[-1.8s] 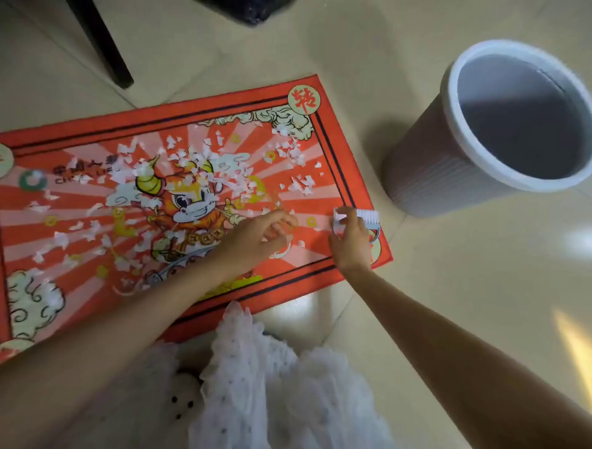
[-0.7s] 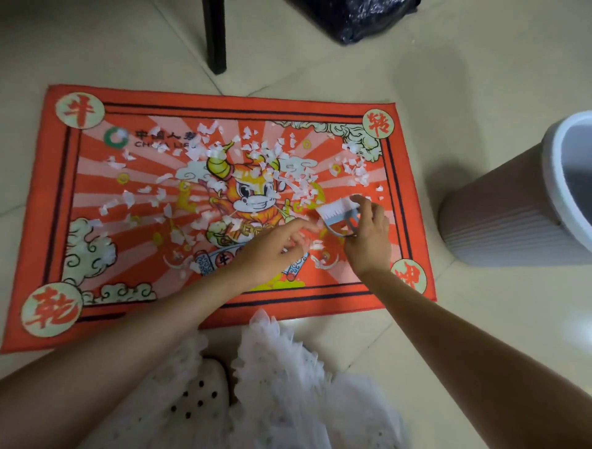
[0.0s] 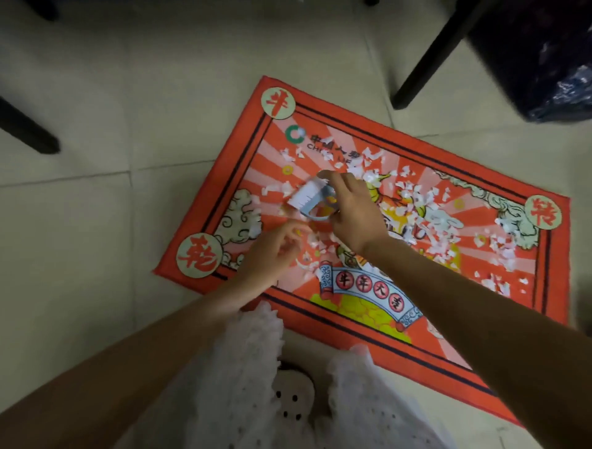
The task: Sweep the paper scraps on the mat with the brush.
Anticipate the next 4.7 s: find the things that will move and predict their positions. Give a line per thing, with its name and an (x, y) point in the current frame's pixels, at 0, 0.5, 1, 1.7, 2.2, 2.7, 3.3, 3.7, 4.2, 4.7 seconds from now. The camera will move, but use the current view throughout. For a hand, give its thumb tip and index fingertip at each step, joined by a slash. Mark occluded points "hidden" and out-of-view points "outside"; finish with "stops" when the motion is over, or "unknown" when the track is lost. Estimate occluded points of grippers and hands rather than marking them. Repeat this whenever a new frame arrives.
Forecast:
small blue and white hand brush: (313, 198) (242, 207) (232, 214) (297, 222) (286, 217) (343, 225) (317, 233) (363, 222) (306, 267) (366, 231)
white paper scraps: (402, 206) (402, 206) (402, 206) (380, 189) (382, 196) (395, 193) (392, 202) (396, 194) (399, 212) (395, 196)
left hand: (300, 245)/(311, 233) (233, 244)/(219, 218) (251, 254)/(208, 208) (256, 253)/(230, 206) (272, 260)/(244, 210) (291, 270)/(271, 216) (296, 278)/(285, 223) (299, 278)/(288, 225) (297, 294)/(284, 233) (302, 298)/(291, 231)
right hand: (339, 216)/(323, 176) (269, 204)/(243, 193) (252, 210)/(226, 205) (305, 204)/(288, 200) (304, 208)/(256, 191) (365, 215)/(310, 195) (341, 230)/(319, 229) (391, 218)/(369, 221) (332, 263)/(291, 262) (388, 232)/(357, 234)

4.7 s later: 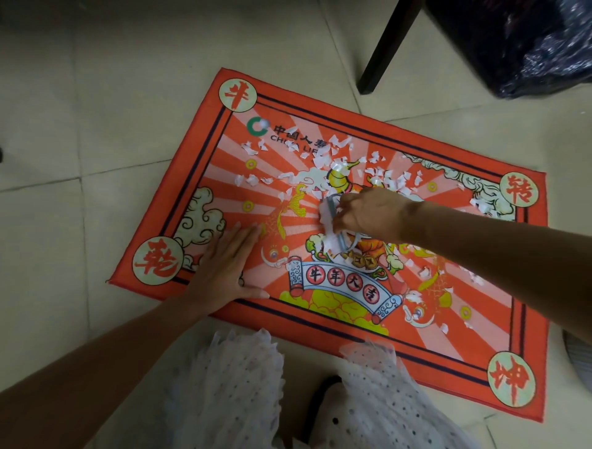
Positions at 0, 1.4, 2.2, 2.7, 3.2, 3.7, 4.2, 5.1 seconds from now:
small blue and white hand brush: (335, 222) (261, 250) (307, 220) (327, 221) (328, 204) (331, 218) (322, 201) (305, 200)
white paper scraps: (370, 185) (368, 202) (369, 186) (372, 186) (369, 217) (368, 196) (362, 212) (355, 200)
left hand: (271, 297)/(257, 228) (253, 290)/(233, 221) (263, 290)/(245, 217) (287, 286)/(268, 212) (278, 286)/(260, 214) (276, 287)/(260, 217) (273, 273)/(257, 210) (264, 262)/(247, 202)
right hand: (357, 221)/(326, 226) (282, 247)/(247, 246) (334, 217)/(298, 219) (348, 222)/(321, 219) (355, 205)/(324, 205) (353, 219)/(321, 219) (361, 197)/(314, 193) (337, 197)/(290, 186)

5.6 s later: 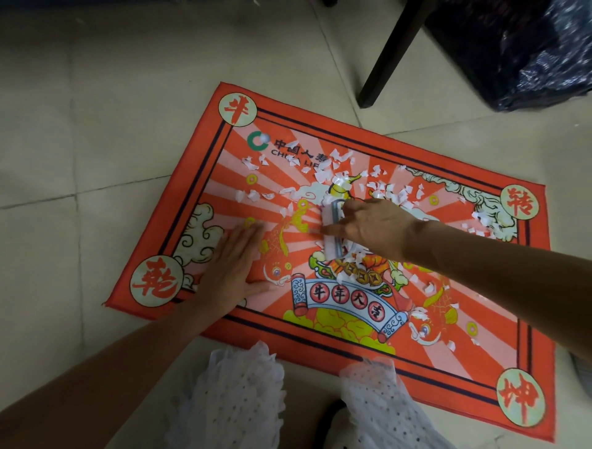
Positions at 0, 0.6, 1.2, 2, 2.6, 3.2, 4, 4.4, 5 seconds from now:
small blue and white hand brush: (333, 229) (277, 200) (239, 177) (314, 206) (333, 218) (284, 153) (292, 172) (296, 181) (275, 141)
white paper scraps: (375, 208) (354, 203) (348, 216) (366, 228) (370, 238) (361, 226) stops
left hand: (273, 288)/(260, 225) (255, 243)/(218, 193) (253, 223)/(216, 181) (259, 226)/(253, 189) (274, 229)/(276, 193) (254, 198)/(239, 164) unknown
right hand: (362, 229)/(307, 218) (323, 206)/(277, 189) (256, 172)/(238, 169) (341, 192)/(312, 188) (356, 209)/(331, 205) (322, 159)/(275, 120) unknown

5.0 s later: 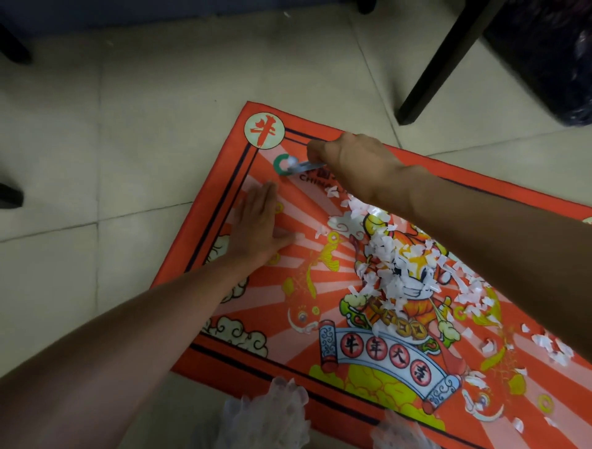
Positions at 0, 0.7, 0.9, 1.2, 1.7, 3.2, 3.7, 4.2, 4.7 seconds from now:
small blue and white hand brush: (303, 169) (303, 179) (323, 202) (350, 235) (360, 207) (396, 198) (382, 166) (394, 225) (357, 162)
white paper scraps: (405, 267) (398, 260) (403, 265) (406, 278) (414, 272) (426, 264) (413, 260) (413, 272) (408, 263)
left hand: (298, 234)/(272, 180) (304, 231)/(277, 186) (301, 233)/(285, 195) (294, 228)/(291, 198) (312, 225)/(305, 200) (336, 236)/(333, 211) (339, 231)/(336, 205) (333, 237)/(329, 209) (325, 227)/(317, 194)
right hand: (343, 160)/(316, 148) (320, 167)/(300, 161) (342, 190)/(318, 181) (365, 215)/(339, 209) (398, 193)/(354, 180) (433, 191)/(393, 179) (394, 162)/(385, 147) (414, 209)/(388, 195) (383, 153)/(362, 137)

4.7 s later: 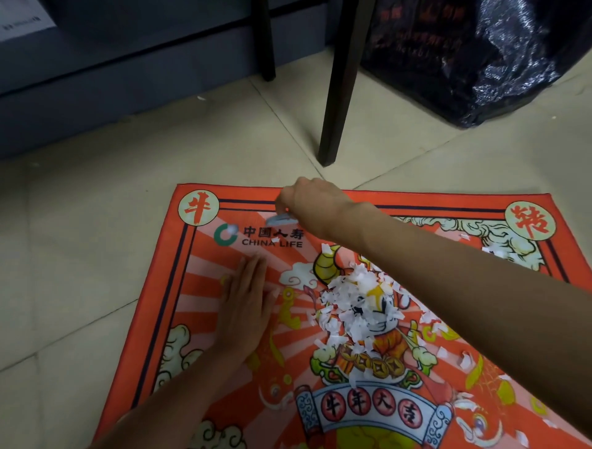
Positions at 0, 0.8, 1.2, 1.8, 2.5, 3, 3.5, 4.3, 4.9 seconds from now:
small blue and white hand brush: (284, 220) (328, 280) (350, 243) (340, 247) (322, 264) (357, 262) (380, 204) (379, 268) (410, 224)
white paper scraps: (359, 304) (363, 310) (370, 300) (367, 303) (365, 311) (370, 309) (375, 301) stops
left hand: (275, 288)/(262, 256) (270, 298)/(260, 273) (292, 289)/(286, 261) (308, 281)/(303, 252) (308, 293)/(294, 252) (308, 297)/(303, 255) (321, 283)/(316, 245) (322, 286)/(322, 255) (308, 286)/(325, 253)
right hand: (303, 207)/(281, 197) (331, 256)/(313, 265) (348, 227)/(319, 225) (366, 233)/(333, 228) (353, 247)/(312, 239) (385, 244)/(335, 235) (389, 197)/(386, 187) (407, 257)/(374, 244) (433, 219)/(412, 209)

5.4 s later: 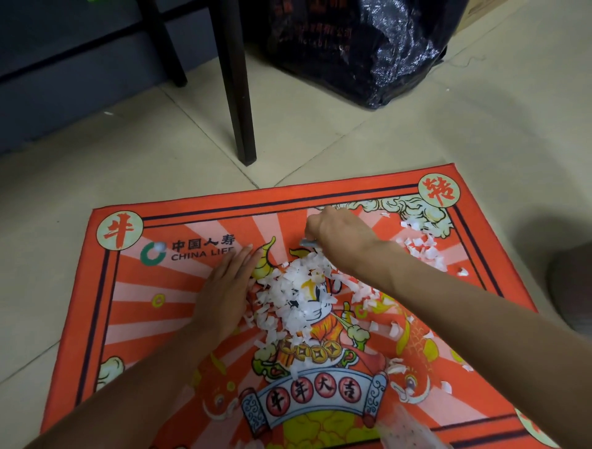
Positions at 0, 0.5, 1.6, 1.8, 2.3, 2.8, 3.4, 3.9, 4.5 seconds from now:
small blue and white hand brush: (313, 243) (301, 271) (408, 202) (399, 209) (361, 248) (361, 244) (355, 222) (342, 266) (434, 216)
white paper scraps: (301, 294) (296, 307) (323, 298) (323, 301) (328, 302) (327, 305) (312, 302) (320, 304) (340, 309)
left hand: (240, 285)/(256, 248) (249, 276)/(259, 247) (321, 245)/(328, 235) (319, 248)/(326, 237) (308, 251)/(323, 235) (309, 250)/(319, 238) (301, 247)/(313, 235) (303, 250)/(310, 238) (343, 256)/(357, 243)
right hand: (332, 230)/(310, 222) (324, 264)/(300, 251) (416, 193)/(411, 193) (404, 204)/(404, 209) (358, 244)/(364, 247) (361, 235)/(365, 238) (353, 215)/(356, 214) (339, 262)/(341, 260) (438, 205)/(434, 207)

